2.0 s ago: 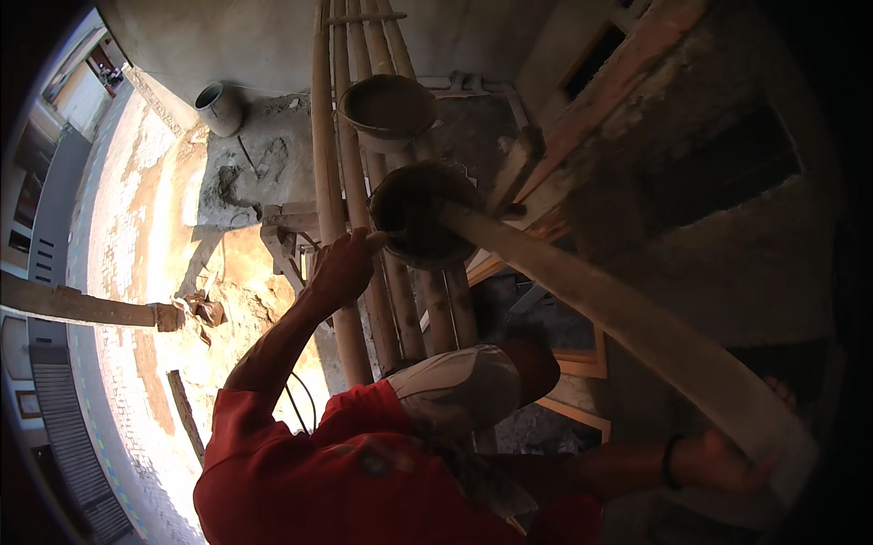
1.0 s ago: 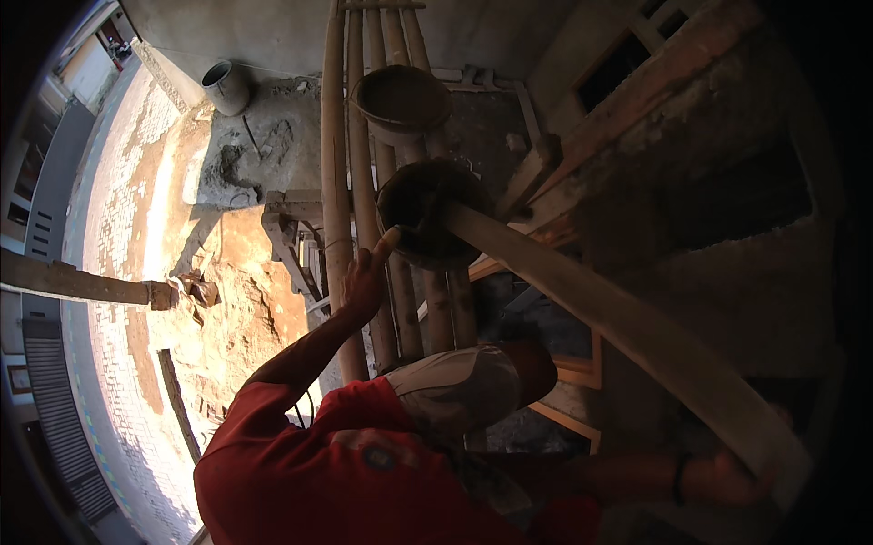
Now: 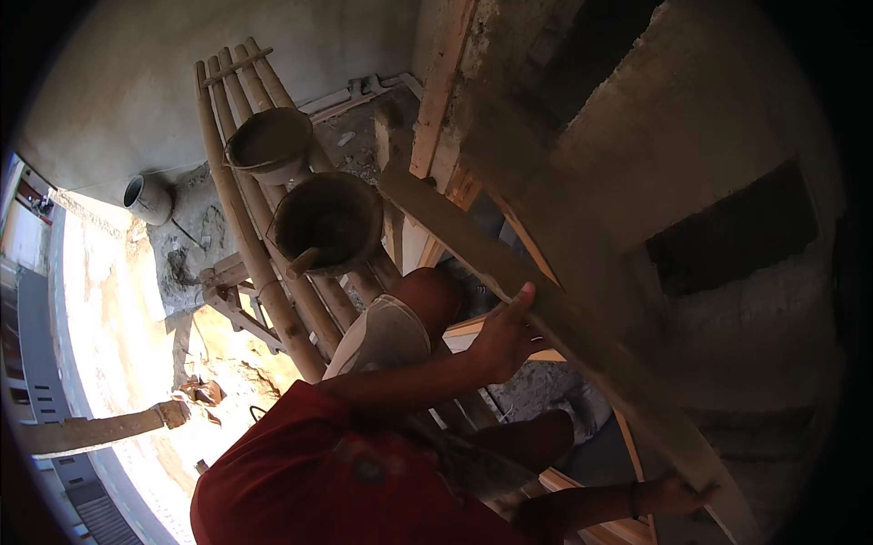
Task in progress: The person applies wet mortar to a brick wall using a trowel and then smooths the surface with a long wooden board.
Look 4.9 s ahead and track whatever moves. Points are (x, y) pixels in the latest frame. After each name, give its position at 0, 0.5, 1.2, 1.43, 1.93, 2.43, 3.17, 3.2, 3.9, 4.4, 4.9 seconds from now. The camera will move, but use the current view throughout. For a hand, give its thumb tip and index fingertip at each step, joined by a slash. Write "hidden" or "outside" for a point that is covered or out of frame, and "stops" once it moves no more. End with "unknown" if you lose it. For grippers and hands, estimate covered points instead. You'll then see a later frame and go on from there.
long wooden board: (580, 338) (569, 357) (584, 313) (603, 307) (582, 307) (579, 325) (636, 255) (637, 250) (669, 224) (666, 232) (693, 207)
left hand: (528, 283)/(553, 293) (517, 279)/(525, 286) (535, 228)/(528, 237) (554, 208)/(544, 223) (533, 218)/(525, 230) (533, 245)/(527, 255) (598, 146)/(573, 160) (601, 138)/(575, 151) (638, 103)/(602, 108) (641, 113)/(605, 112) (664, 77)/(622, 74)
right hand: (707, 487)/(713, 473) (633, 446)/(631, 432) (636, 407)/(630, 395) (651, 407)/(646, 396) (645, 405)/(639, 394) (632, 413)/(627, 402) (679, 394)/(673, 380) (681, 392)/(676, 377) (694, 386)/(688, 372) (689, 388)/(683, 373) (711, 383)/(704, 367)

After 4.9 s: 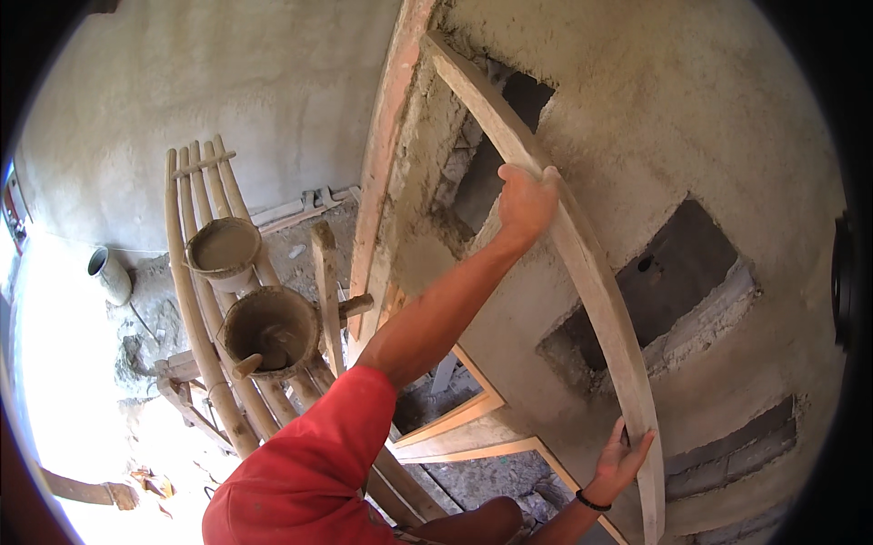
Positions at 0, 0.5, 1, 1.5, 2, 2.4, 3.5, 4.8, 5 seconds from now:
long wooden board: (596, 282) (622, 263) (583, 323) (554, 350) (587, 302) (595, 286) (612, 284) (622, 281) (587, 320)
left hand: (552, 171)/(516, 177) (578, 136)/(534, 138) (533, 215)/(503, 221) (506, 267)/(483, 271) (547, 193)/(512, 201) (552, 176)/(514, 180) (570, 165)/(526, 165) (583, 157)/(542, 159) (540, 220)/(505, 224)
right hand: (657, 432)/(648, 420) (671, 421)/(663, 409) (643, 443)/(635, 432) (621, 455)/(615, 446) (646, 438)/(638, 427) (653, 431)/(646, 419) (666, 430)/(658, 418) (669, 427)/(661, 417) (651, 443)/(644, 434)

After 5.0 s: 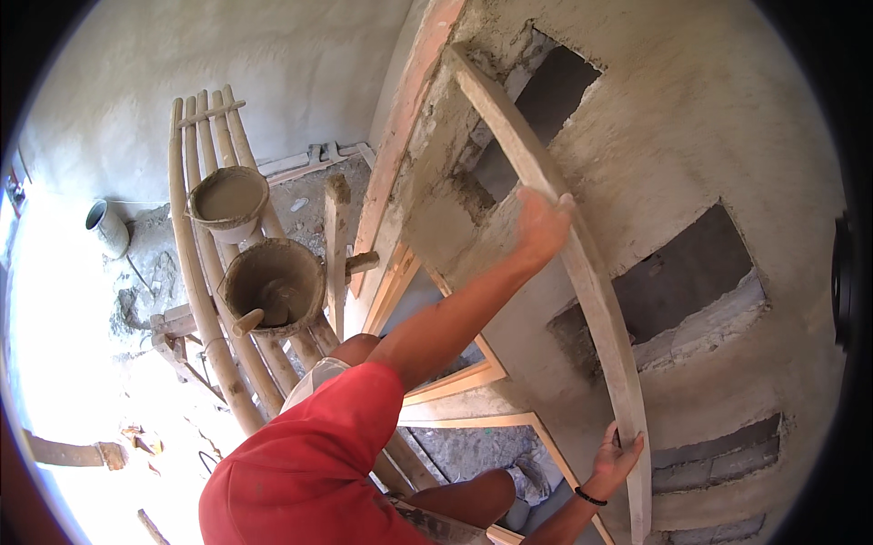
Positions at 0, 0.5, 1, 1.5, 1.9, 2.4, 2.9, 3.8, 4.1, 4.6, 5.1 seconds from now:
long wooden board: (600, 302) (546, 368) (507, 398) (517, 390) (527, 378) (547, 362) (549, 384) (473, 393) (462, 383) (469, 373) (503, 381)
left hand: (568, 197)/(530, 196) (484, 285)/(472, 290) (461, 332)/(460, 334) (477, 324)/(477, 328) (487, 307)/(479, 310) (513, 283)/(498, 292) (518, 310)/(502, 314) (340, 299)/(371, 304) (350, 309)/(376, 314) (360, 312)/(388, 325) (287, 302)/(271, 286)
right hand: (644, 433)/(638, 423) (609, 446)/(603, 439) (570, 471)/(564, 462) (577, 466)/(571, 457) (591, 463)/(584, 455) (611, 459)/(604, 451) (610, 495)/(605, 482) (654, 510)/(663, 457) (672, 510)/(685, 455) (674, 464)/(686, 417) (683, 486)/(713, 422)

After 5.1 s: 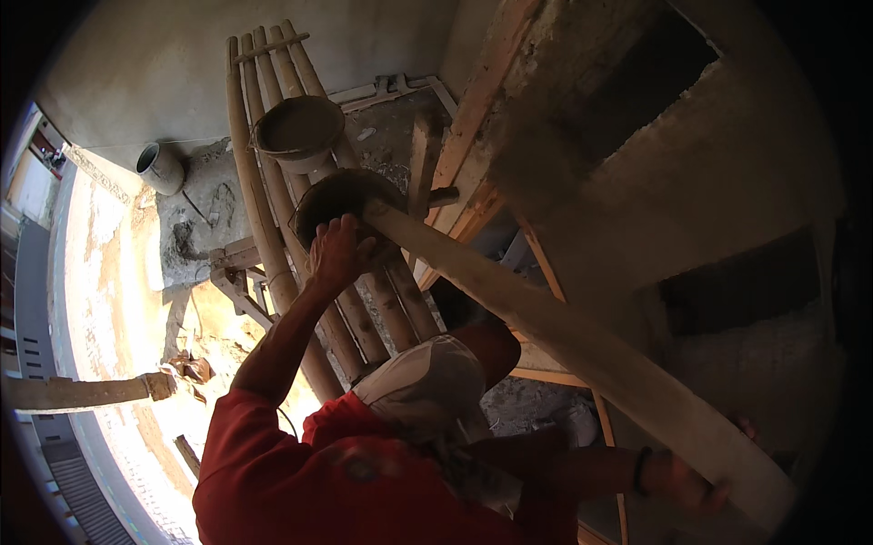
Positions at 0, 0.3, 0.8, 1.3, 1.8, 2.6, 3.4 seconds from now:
long wooden board: (589, 347) (587, 369) (580, 360) (580, 349) (579, 354) (585, 363) (590, 380)
wooden-handled trowel: (348, 232) (345, 245) (329, 244) (360, 255) (335, 241) (336, 222) (321, 233)
left hand: (370, 238)/(352, 220) (336, 253)/(327, 244) (312, 260)/(297, 258) (336, 278)/(328, 272) (313, 253)/(307, 256) (316, 233)/(300, 229) (323, 245)/(319, 223)
right hand: (718, 494)/(758, 440) (711, 494)/(752, 454) (714, 480)/(738, 433) (718, 456)/(738, 413) (707, 486)/(742, 451) (698, 504)/(730, 471) (702, 490)/(729, 450)

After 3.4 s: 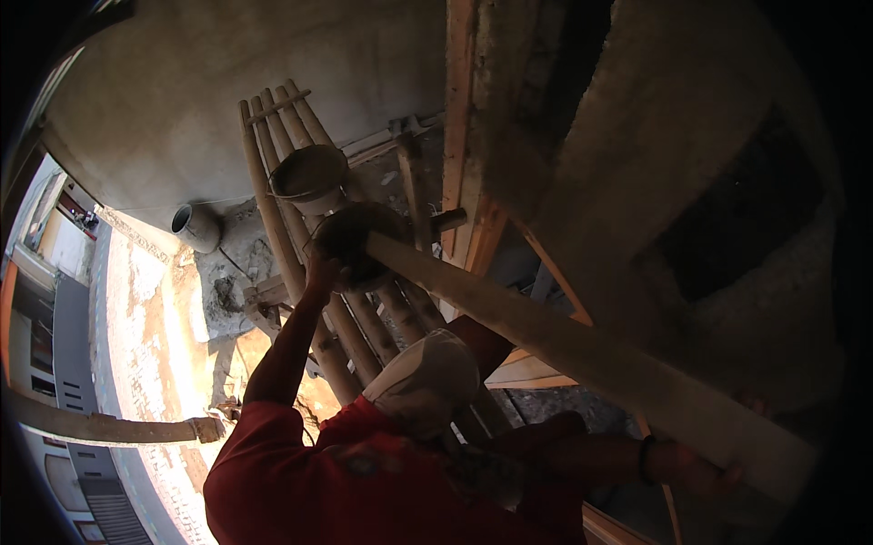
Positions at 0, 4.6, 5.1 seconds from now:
wooden-handled trowel: (341, 259) (360, 271) (360, 271)
left hand: (344, 269)/(339, 251) (627, 309)/(644, 279) (365, 324)/(362, 323)
right hand: (737, 466)/(768, 415) (686, 541)/(717, 532) (616, 384)/(637, 370)

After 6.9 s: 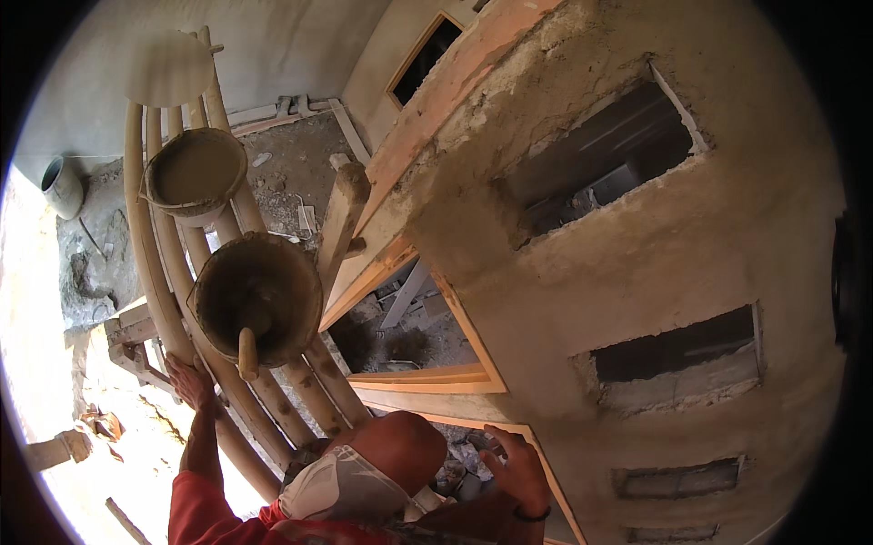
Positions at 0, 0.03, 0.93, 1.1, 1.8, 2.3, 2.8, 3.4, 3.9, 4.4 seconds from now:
wooden-handled trowel: (250, 334) (250, 334) (250, 334) (248, 339) (270, 298) (290, 302) (395, 309) (477, 383) (446, 386) (299, 237)
left hand: (193, 357)/(165, 354) (193, 356)/(166, 353) (197, 360)/(166, 357) (198, 364)/(167, 361) (197, 362)/(166, 358) (197, 361)/(167, 357) (197, 357)/(168, 355) (176, 199)/(163, 218) (170, 278)/(144, 275) (182, 318)/(159, 303)
right hand: (481, 455)/(489, 429) (479, 452)/(487, 426) (266, 354)/(258, 331) (238, 352)/(246, 336) (313, 330)/(309, 317) (334, 339)/(326, 315) (418, 375)/(420, 343) (483, 439)/(487, 419) (462, 434)/(471, 411) (302, 245)/(305, 214)

